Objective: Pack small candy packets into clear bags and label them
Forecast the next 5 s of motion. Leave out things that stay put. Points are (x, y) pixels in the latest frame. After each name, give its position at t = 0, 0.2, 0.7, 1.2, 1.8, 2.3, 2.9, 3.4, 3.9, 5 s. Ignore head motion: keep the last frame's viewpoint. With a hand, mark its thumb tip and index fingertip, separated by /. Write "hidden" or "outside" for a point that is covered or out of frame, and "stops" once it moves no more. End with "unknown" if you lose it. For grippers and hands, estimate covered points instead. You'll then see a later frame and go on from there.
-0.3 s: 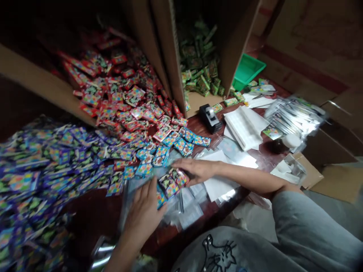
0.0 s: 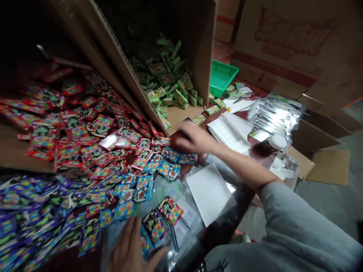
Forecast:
blue candy packet: (145, 243) (145, 243) (145, 243) (145, 243) (136, 243) (158, 256) outside hidden hidden hidden
purple candy packet: (155, 225) (155, 225) (155, 225) (155, 225) (154, 236) (153, 251) outside hidden hidden hidden
red candy packet: (171, 211) (171, 211) (171, 211) (171, 211) (171, 211) (171, 211) (171, 211) (171, 211) (171, 238) hidden
green candy packet: (199, 119) (196, 126) (189, 149) (175, 210) (169, 217) (162, 226) (162, 226) (162, 226) (170, 245) (151, 253)
left hand: (156, 241)/(138, 216) (169, 230)/(154, 207) (177, 225)/(166, 202) outside outside outside outside outside outside/(132, 264) (159, 266)/(136, 252)

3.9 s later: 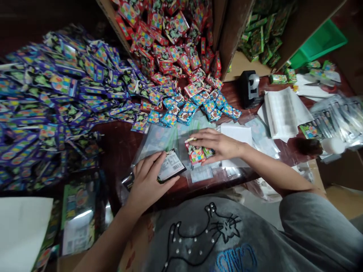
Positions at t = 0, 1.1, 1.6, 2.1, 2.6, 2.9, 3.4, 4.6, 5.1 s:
clear bag with green printed header: (167, 166) (172, 162) (175, 174) (187, 176) (190, 171) (196, 173) (207, 173) (222, 159) (222, 159)
green candy packet: (207, 153) (187, 151) (187, 135) (182, 148) hidden hidden hidden hidden hidden
white label sheet: (237, 141) (237, 141) (237, 141) (237, 141) (237, 141) (237, 141) (237, 141) (247, 148) (247, 145)
left hand: (174, 173)/(167, 153) (178, 168)/(169, 148) (177, 154)/(174, 146) (178, 158)/(179, 151) (176, 160)/(168, 150) (181, 157)/(182, 155) (202, 151)/(198, 151) (223, 140)/(222, 141) (223, 135)/(220, 131)
right hand: (201, 166)/(187, 146) (195, 159)/(176, 147) (197, 137)/(173, 129) (189, 147)/(167, 141) (193, 153)/(191, 142) (200, 157)/(200, 153) (212, 153)/(213, 152) (228, 132)/(226, 127) (234, 131)/(232, 124)

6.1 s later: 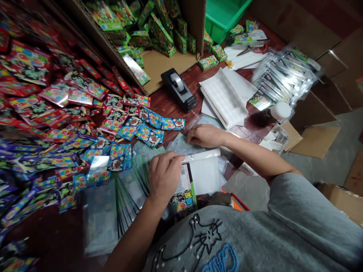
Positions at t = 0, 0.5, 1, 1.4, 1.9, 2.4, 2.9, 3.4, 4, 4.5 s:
clear bag with green printed header: (184, 190) (184, 190) (184, 190) (184, 190) (176, 192) (167, 217) (152, 234) (140, 236) (144, 262) outside
white label sheet: (203, 172) (200, 166) (192, 157) (194, 158) (191, 159) stops
left hand: (179, 160)/(184, 158) (168, 163)/(165, 150) (166, 149)/(159, 137) (171, 145)/(159, 133) (167, 167)/(168, 165) (162, 192)/(160, 186) (139, 212)/(129, 197) (147, 232)/(135, 230) (133, 231)/(132, 221) (130, 232)/(136, 221)
right hand: (192, 143)/(189, 145) (184, 160)/(184, 157) (183, 148)/(173, 133) (176, 142)/(162, 114) (174, 149)/(165, 116) (166, 187)/(144, 158) (162, 199)/(149, 158) (148, 200)/(148, 154) (155, 219)/(144, 186) (153, 221)/(139, 183)

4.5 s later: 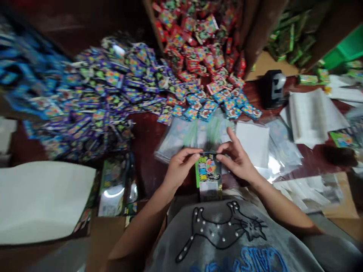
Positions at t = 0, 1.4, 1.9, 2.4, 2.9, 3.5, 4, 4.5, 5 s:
clear bag with green printed header: (209, 175) (195, 178) (106, 188) (113, 181) stops
clear bag with green printed header: hidden hidden hidden (163, 144) (178, 161) (193, 165) (189, 154) (187, 143) (186, 147)
left hand: (199, 154)/(198, 153) (191, 171)/(182, 154) (135, 194)/(92, 200) (173, 165)/(166, 151) (180, 155)/(179, 148) (199, 162)/(198, 153) (195, 148)/(189, 143) (187, 158)/(189, 155) (187, 160)/(189, 159)
right hand: (217, 158)/(227, 127) (191, 153)/(189, 153) (106, 159)/(110, 158) (185, 174)/(183, 171) (173, 166)/(162, 161) (206, 153)/(203, 149) (190, 142)/(197, 143) (199, 149)/(205, 148) (195, 156)/(201, 158)

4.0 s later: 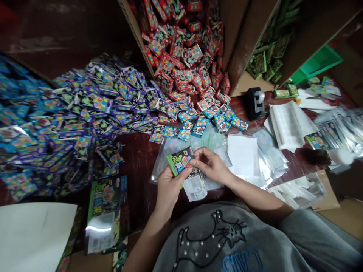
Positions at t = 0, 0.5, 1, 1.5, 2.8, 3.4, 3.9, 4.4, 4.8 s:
clear bag with green printed header: (187, 174) (185, 162) (183, 165) (184, 172) stops
blue candy packet: hidden hidden hidden hidden (198, 156) (196, 154) (191, 150) stops
red candy packet: hidden hidden hidden hidden hidden hidden hidden (231, 97) (236, 153)
green candy packet: hidden hidden hidden hidden hidden hidden (246, 73) (269, 107) (247, 154)
left hand: (193, 167)/(186, 162) (186, 178)/(187, 173) (185, 179)/(187, 177) (174, 116)/(157, 106) (198, 166)/(196, 145) (200, 149)/(194, 156) (197, 127)/(196, 121) (227, 108)/(222, 89) (230, 164)/(228, 145)
right hand: (188, 162)/(195, 161) (197, 168)/(202, 164) (194, 174)/(199, 174) (196, 138)/(201, 111) (213, 168)/(206, 139) (208, 165)/(203, 142) (241, 79)/(244, 73) (262, 111)/(260, 101) (241, 161)/(239, 144)

